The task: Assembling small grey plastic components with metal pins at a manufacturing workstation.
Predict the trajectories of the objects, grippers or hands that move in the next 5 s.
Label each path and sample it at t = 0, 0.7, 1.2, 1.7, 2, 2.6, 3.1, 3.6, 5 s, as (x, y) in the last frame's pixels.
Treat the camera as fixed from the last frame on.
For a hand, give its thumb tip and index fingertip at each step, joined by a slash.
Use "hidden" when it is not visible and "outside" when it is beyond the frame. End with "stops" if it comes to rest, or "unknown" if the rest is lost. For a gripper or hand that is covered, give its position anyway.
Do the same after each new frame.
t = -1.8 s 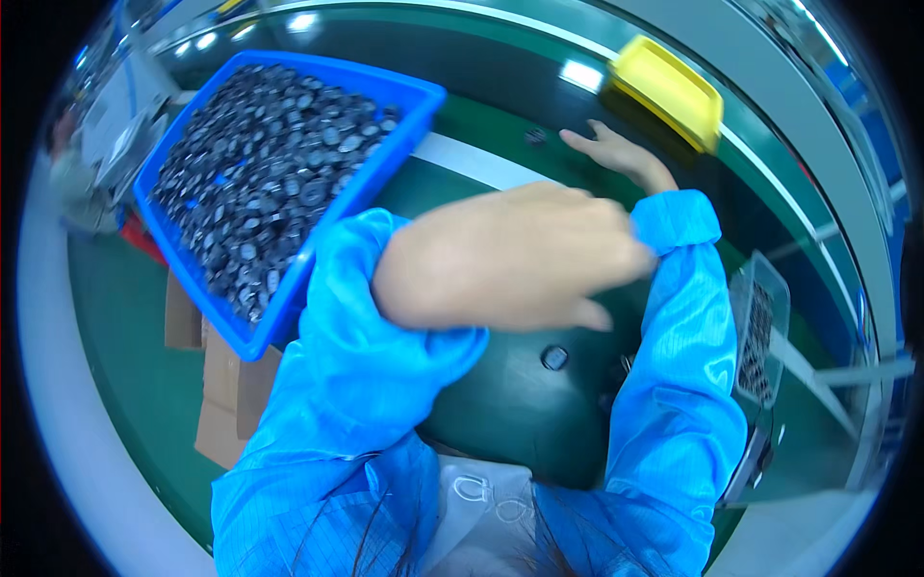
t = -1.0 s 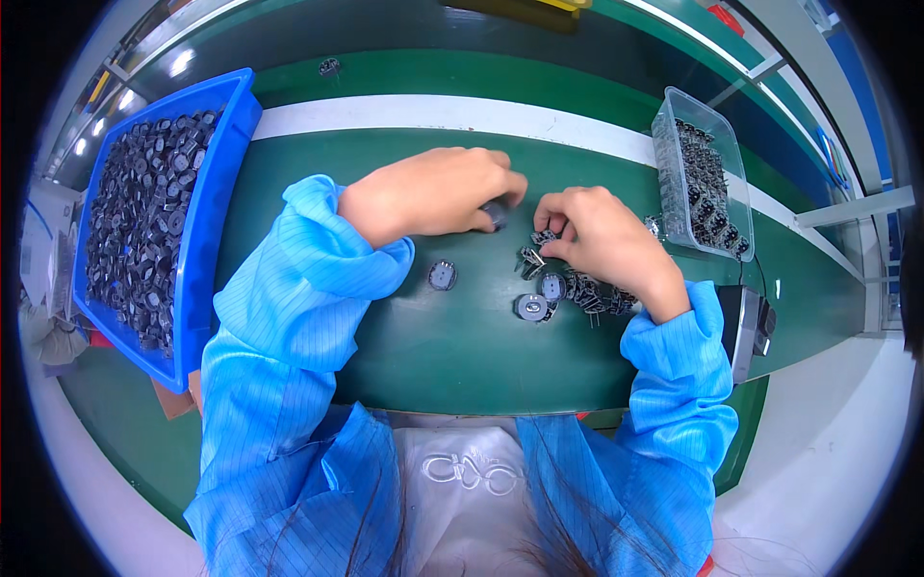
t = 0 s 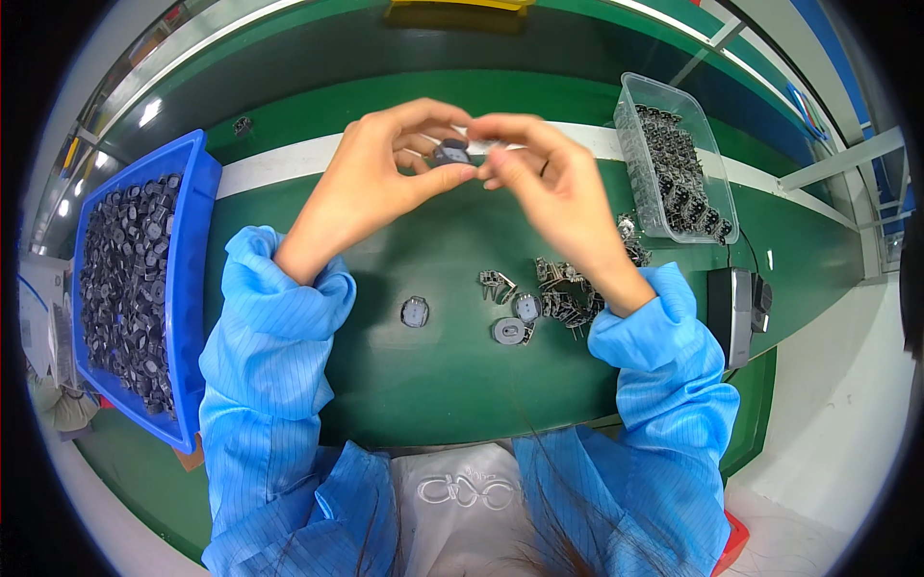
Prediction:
grey plastic housing: (450, 154) (480, 173) (468, 170) (477, 176) (479, 180) (453, 185) (452, 234) (375, 97) hidden
circuit board with metal pins: (491, 156) (522, 145) (530, 136) (503, 173) (497, 178) (525, 163) (425, 116) (376, 98) hidden
grey plastic housing: (414, 312) (414, 312) (414, 312) (414, 312) (414, 312) (414, 312) (414, 312) (414, 312) (428, 207)
circuit board with metal pins: hidden hidden hidden hidden hidden hidden hidden (575, 266) (470, 203)
left hand: (466, 173)/(465, 132) (496, 208)/(505, 137) (486, 208)/(501, 139) (487, 212)/(482, 156) (491, 212)/(488, 158) (503, 208)/(503, 158) (503, 235)/(531, 198) (379, 104)/(381, 75) (442, 231)/(426, 190)
right hand: (487, 154)/(469, 135) (530, 152)/(517, 63) (530, 142)/(508, 111) (510, 168)/(500, 150) (504, 168)/(506, 138) (534, 145)/(541, 111) (511, 207)/(495, 182) (564, 281)/(562, 252) (475, 211)/(461, 183)

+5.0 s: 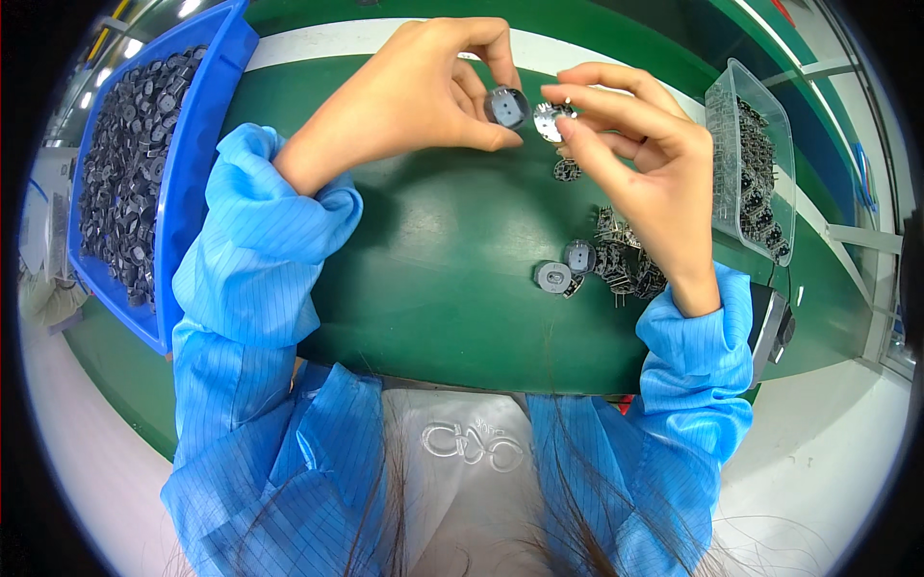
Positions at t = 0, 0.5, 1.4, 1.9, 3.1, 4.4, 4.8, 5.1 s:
grey plastic housing: (505, 108) (553, 120) (563, 121) (560, 144) hidden hidden hidden hidden
circuit board with metal pins: (553, 120) (569, 119) (573, 122) (573, 146) hidden hidden hidden hidden
grey plastic housing: (553, 277) (553, 277) (553, 277) (553, 277) (553, 277) (588, 91) (609, 121) (601, 122)
circuit board with metal pins: (567, 169) (567, 169) (567, 169) hidden (624, 165) (642, 109) (616, 125) (604, 126)
left hand: (507, 142)/(500, 92) (551, 151)/(537, 104) (546, 146)/(549, 94) (565, 184)/(596, 134) (542, 273)/(569, 217) (616, 120)/(607, 76) (596, 152)/(604, 100) (559, 139)/(579, 101)
right hand: (556, 130)/(549, 95) (579, 104)/(584, 88) (580, 107)/(591, 63) (557, 141)/(531, 111) (615, 158)/(608, 137) (644, 100)/(649, 71) (630, 113)/(629, 88) (627, 109)/(631, 89)

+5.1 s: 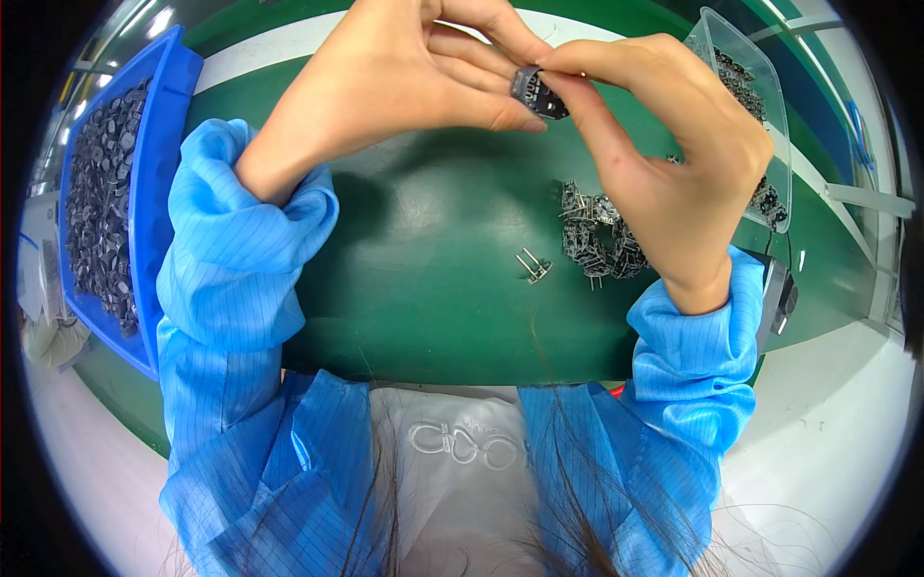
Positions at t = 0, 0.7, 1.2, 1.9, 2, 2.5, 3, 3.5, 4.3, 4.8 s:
grey plastic housing: (543, 238) (543, 238) (543, 238) (533, 96) (535, 91) (536, 81) (527, 70) (329, 17) (147, 42) (147, 42)
circuit board with metal pins: (536, 267) (536, 267) (536, 267) (573, 78) (561, 78) (556, 85) (553, 84) hidden hidden hidden
left hand: (499, 116)/(517, 70) (516, 126)/(562, 78) outside (524, 124)/(538, 73) (525, 124)/(533, 64) (524, 131)/(537, 63) (522, 127)/(519, 66) (536, 156)/(535, 135) outside (159, 213)/(119, 185)
right hand: (565, 70)/(561, 46) (524, 100)/(497, 82) (515, 276)/(542, 239) (578, 77)/(571, 54) (569, 73)/(563, 48) (574, 77)/(575, 54) (550, 75)/(552, 12) (556, 157)/(551, 115) (553, 181)/(535, 63) (558, 253)/(513, 131)

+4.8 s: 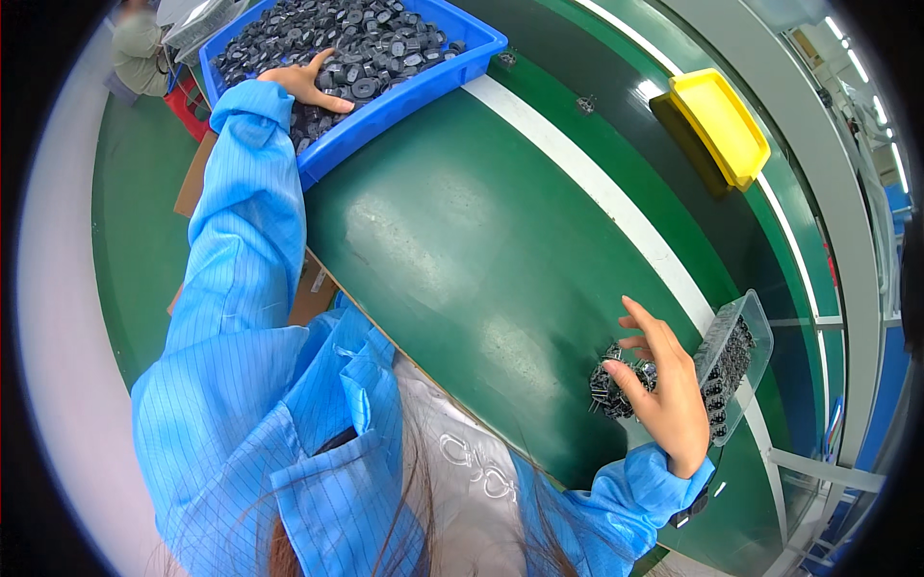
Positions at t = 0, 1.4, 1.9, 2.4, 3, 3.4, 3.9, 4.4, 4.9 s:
handful of grey plastic housings: hidden (339, 42) (500, 119) (571, 269) stops
left hand: (341, 113)/(329, 54) (352, 43)/(337, 35) (489, 144)/(503, 114) (551, 290)/(595, 263) (441, 33)/outside (320, 97)/(333, 55) (365, 55)/(360, 26) (385, 59)/(372, 24) (376, 43)/(378, 26)
right hand: (603, 371)/(627, 301) (708, 424)/(728, 376) (706, 425)/(728, 376) (704, 431)/(726, 381) (633, 401)/(645, 365) (635, 408)/(650, 367) (643, 408)/(657, 365) (654, 411)/(672, 370) (666, 413)/(683, 372)

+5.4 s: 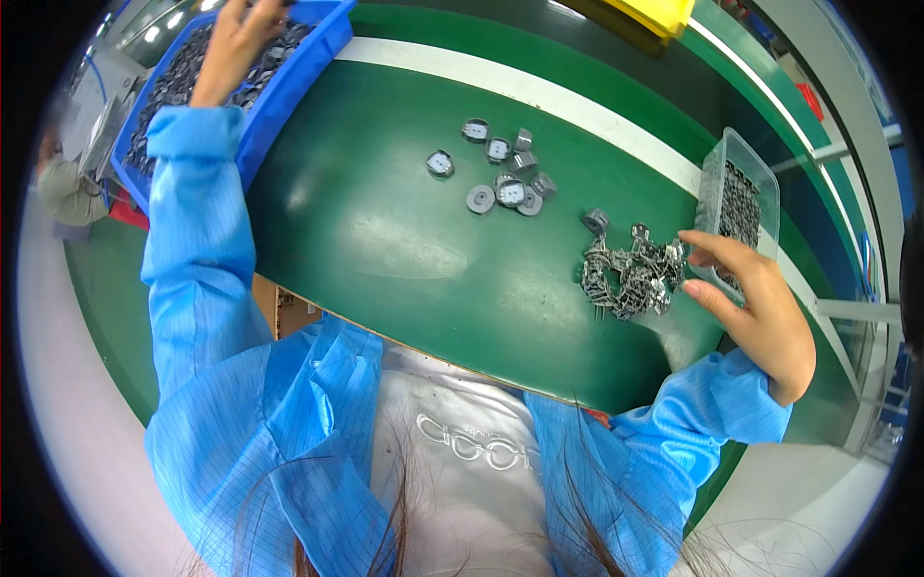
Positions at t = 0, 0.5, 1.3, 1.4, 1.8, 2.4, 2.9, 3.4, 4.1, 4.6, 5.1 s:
handful of grey plastic housings: (271, 17) (558, 164) (536, 178) stops
grey plastic housing: hidden hidden (562, 129) (560, 130) (589, 146) (637, 143) (629, 145) (659, 146) (670, 143) stops
circuit board with metal pins: hidden hidden hidden hidden (594, 240) (661, 181) (663, 167) (676, 162) (678, 154) (676, 158) (673, 163)
left hand: (268, 8)/outside (538, 193)/(567, 172) (552, 140)/(573, 118) (553, 141)/(578, 127) (566, 154)/(590, 139) (616, 161)/(628, 149) (620, 177)/(623, 157) (659, 176)/(674, 152) (630, 157)/(653, 134) (657, 171)/(685, 140) (665, 175)/(676, 154)
right hand: (687, 291)/(688, 239) (673, 287)/(678, 239) (566, 247)/(566, 227) (608, 233)/(620, 219) (598, 243)/(598, 229) (661, 191)/(666, 175) (663, 180)/(667, 168) (682, 170)/(682, 145) (691, 157)/(698, 143) stops

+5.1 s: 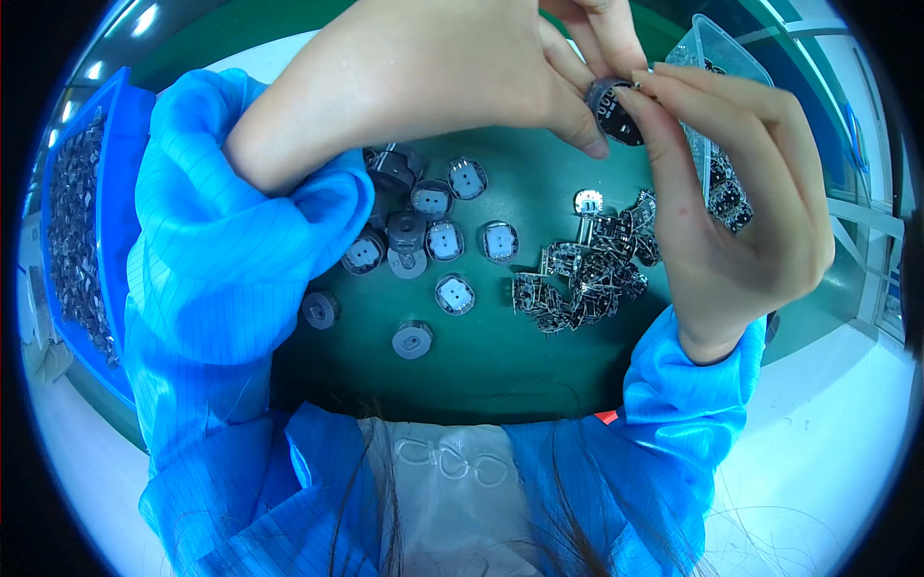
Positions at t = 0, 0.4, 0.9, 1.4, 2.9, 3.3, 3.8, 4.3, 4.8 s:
grey plastic housing: (614, 110) (606, 117) (590, 82) hidden hidden hidden (251, 25) stops
circuit board with metal pins: (622, 114) (624, 125) (603, 87) hidden hidden hidden hidden hidden hidden
grey plastic housing: (465, 177) (465, 177) (465, 177) (465, 177) (555, 99) (560, 106) (585, 93) (577, 122) (589, 108)
circuit board with metal pins: hidden hidden hidden (583, 102) (594, 98) (581, 106) (599, 94) (599, 123) (609, 118)
left hand: (611, 141)/(626, 94) (590, 129)/(645, 97) (573, 128)/(622, 91) (419, 13)/outside (546, 129)/(558, 91) (548, 132)/(552, 96) (568, 121)/(568, 90) (560, 134)/(571, 91) (579, 133)/(612, 84)
right hand: (657, 97)/(658, 70) (603, 125)/(572, 82) (576, 99)/(553, 55) (568, 113)/(572, 87) (603, 94)/(605, 66) (604, 97)/(608, 69) (609, 79)/(622, 31) (571, 124)/(545, 83) (617, 109)/(586, 63)

